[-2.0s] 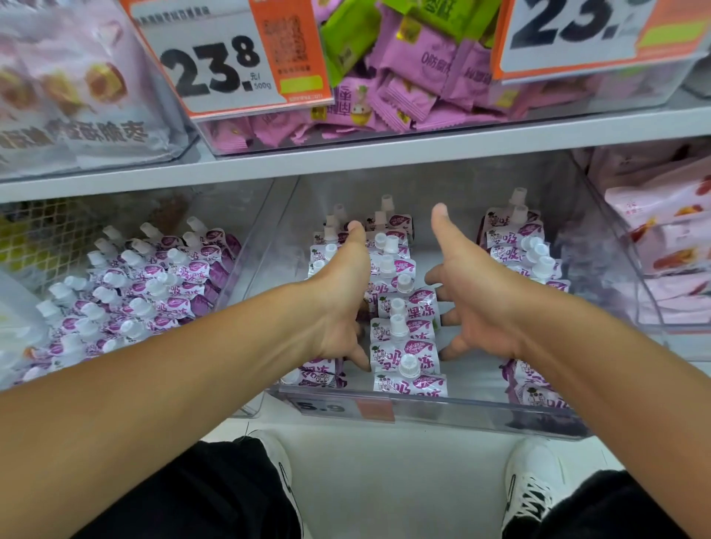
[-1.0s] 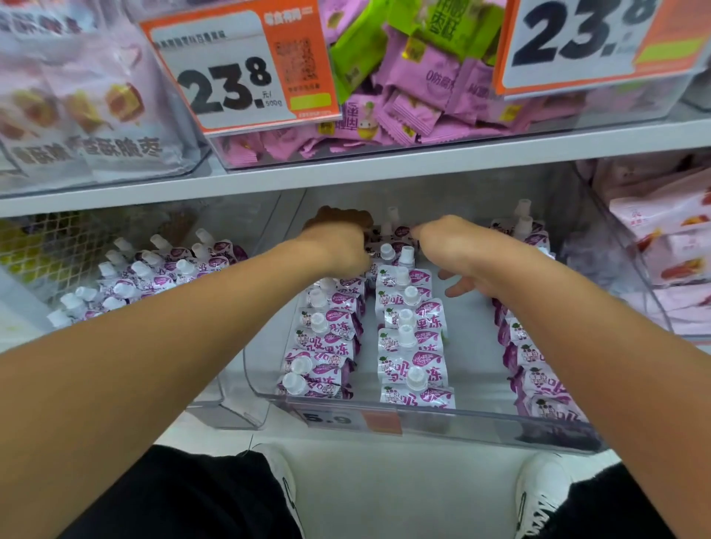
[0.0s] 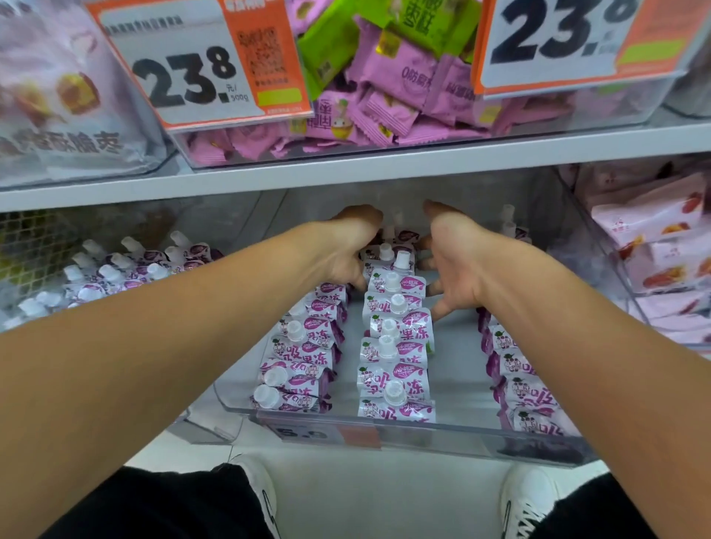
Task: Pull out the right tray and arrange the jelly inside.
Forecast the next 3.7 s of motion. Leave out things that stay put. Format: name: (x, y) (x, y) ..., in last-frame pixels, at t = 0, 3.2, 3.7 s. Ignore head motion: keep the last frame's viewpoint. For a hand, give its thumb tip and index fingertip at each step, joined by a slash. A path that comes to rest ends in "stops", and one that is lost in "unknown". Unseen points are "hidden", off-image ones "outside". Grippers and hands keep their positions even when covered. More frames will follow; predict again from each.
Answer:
row of purple jelly pouches: (397, 320) (418, 323) (417, 324)
left hand: (375, 222)/(401, 237) (367, 198)/(395, 248) (370, 208)/(391, 246)
right hand: (425, 216)/(396, 245) (438, 186)/(405, 241) (420, 174)/(409, 221)

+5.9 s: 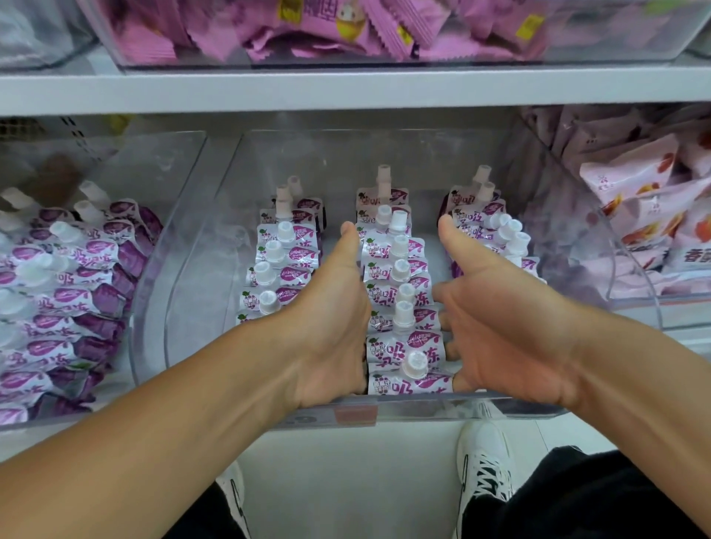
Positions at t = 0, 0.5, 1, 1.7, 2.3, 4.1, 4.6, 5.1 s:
clear plastic tray: (398, 283) (398, 283) (398, 283) (398, 283) (364, 284) (326, 262) (317, 258) (302, 262)
row of purple jelly pouches: (398, 291) (397, 284) (396, 286) (397, 288) (355, 274) stops
row of purple jelly pouches: (280, 278) (280, 278) (280, 278) (280, 278) (258, 293) hidden hidden (289, 286)
right hand: (446, 207)/(389, 245) (423, 161)/(398, 213) (416, 167)/(405, 215) (419, 135)/(398, 190) (263, 222)/(234, 311) unknown

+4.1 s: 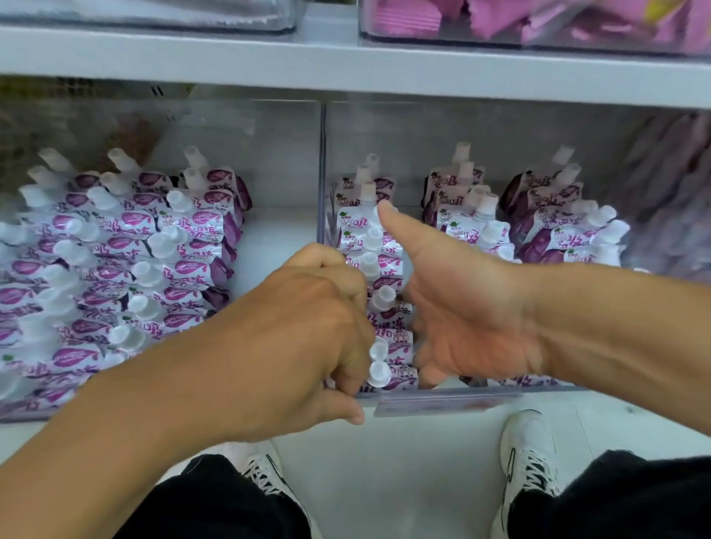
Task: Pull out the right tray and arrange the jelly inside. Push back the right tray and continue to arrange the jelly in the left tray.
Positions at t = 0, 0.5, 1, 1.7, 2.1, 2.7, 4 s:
clear plastic tray: (489, 267) (484, 264) (490, 268) (499, 273) (527, 284) (523, 260) (403, 240)
clear plastic tray: (161, 261) (161, 261) (161, 261) (161, 261) (161, 261) (161, 261) (181, 266)
row of purple jelly pouches: hidden hidden (378, 273) (375, 244) stops
left hand: (359, 408)/(332, 375) (354, 396)/(331, 365) (349, 397)/(331, 379) (381, 415)/(330, 389) (589, 464)/(437, 390) (484, 356)/(453, 348) (159, 421)/(85, 404)

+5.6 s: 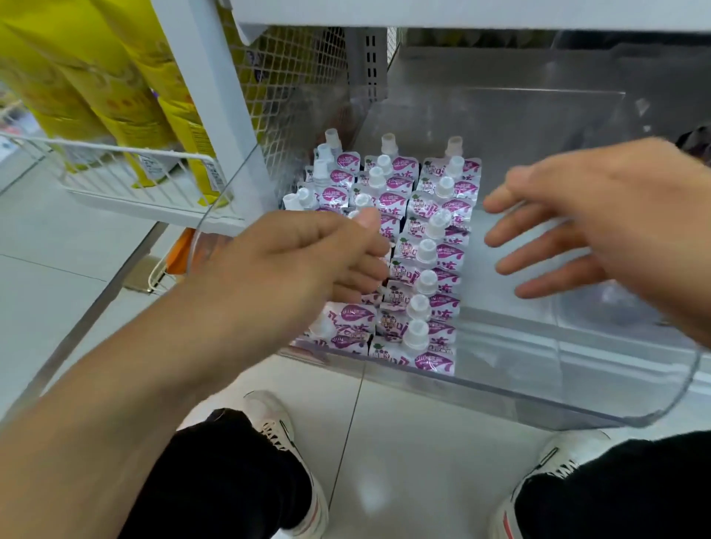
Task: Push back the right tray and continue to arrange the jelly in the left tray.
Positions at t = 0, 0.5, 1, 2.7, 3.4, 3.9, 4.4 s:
row of purple jelly pouches: (433, 253) (433, 253) (429, 256) (440, 264) (457, 263) (488, 276) (524, 282)
right hand: (491, 167)/(475, 220) (558, 140)/(464, 250) (456, 270)/(463, 282) (435, 270)/(414, 226) (418, 204)/(418, 203) (450, 201)/(442, 202) (482, 186)/(489, 206)

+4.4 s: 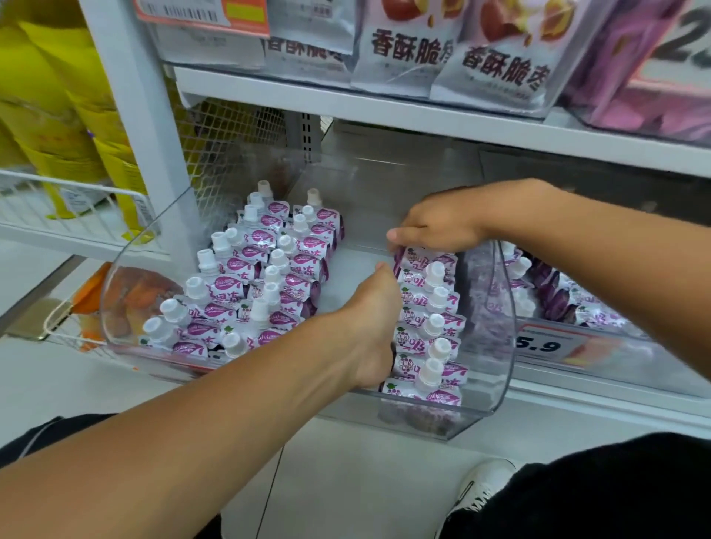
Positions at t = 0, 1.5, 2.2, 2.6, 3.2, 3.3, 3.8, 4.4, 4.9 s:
row of purple jelly pouches: (428, 317) (463, 310) (471, 307) (488, 305) (481, 309) (400, 310) stops
row of purple jelly pouches: (289, 278) (289, 278) (289, 278) (289, 278) (289, 278) (289, 278) (304, 266) (302, 281) (302, 297)
left hand: (387, 267)/(415, 295) (410, 256)/(410, 286) (388, 238)/(387, 287) (393, 203)/(390, 246) (382, 192)/(400, 230) (341, 189)/(353, 237) (203, 323)/(206, 323) (218, 327)/(214, 321) (268, 262)/(272, 289)
right hand: (385, 234)/(395, 251) (455, 209)/(443, 226) (452, 196)/(443, 220) (470, 171)/(454, 206) (457, 191)/(452, 223) (443, 207)/(454, 232) (221, 359)/(239, 350) (259, 341)/(285, 336) (266, 274)/(262, 269)

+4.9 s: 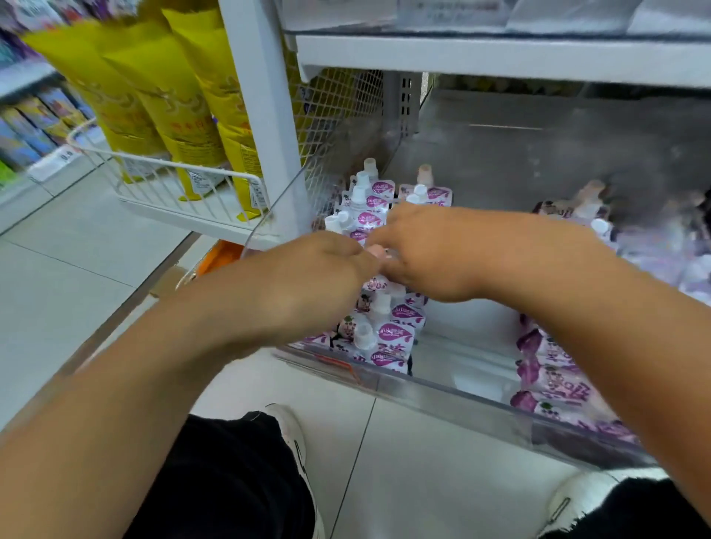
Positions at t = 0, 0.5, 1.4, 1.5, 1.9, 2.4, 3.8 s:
row of purple jelly pouches: (400, 283) (403, 282) (425, 283) (423, 282) (422, 281) (433, 282) (432, 283)
left hand: (383, 251)/(382, 279) (370, 209)/(378, 278) (410, 334)/(383, 327) (416, 348)/(391, 317) (387, 348)/(396, 306) (430, 349)/(417, 320) (378, 183)/(397, 262)
right hand: (375, 261)/(368, 255) (386, 260)/(400, 261) (432, 232)/(432, 243) (448, 250)/(461, 273) (451, 254)/(466, 288) (429, 285)/(439, 301) (460, 208)/(438, 240)

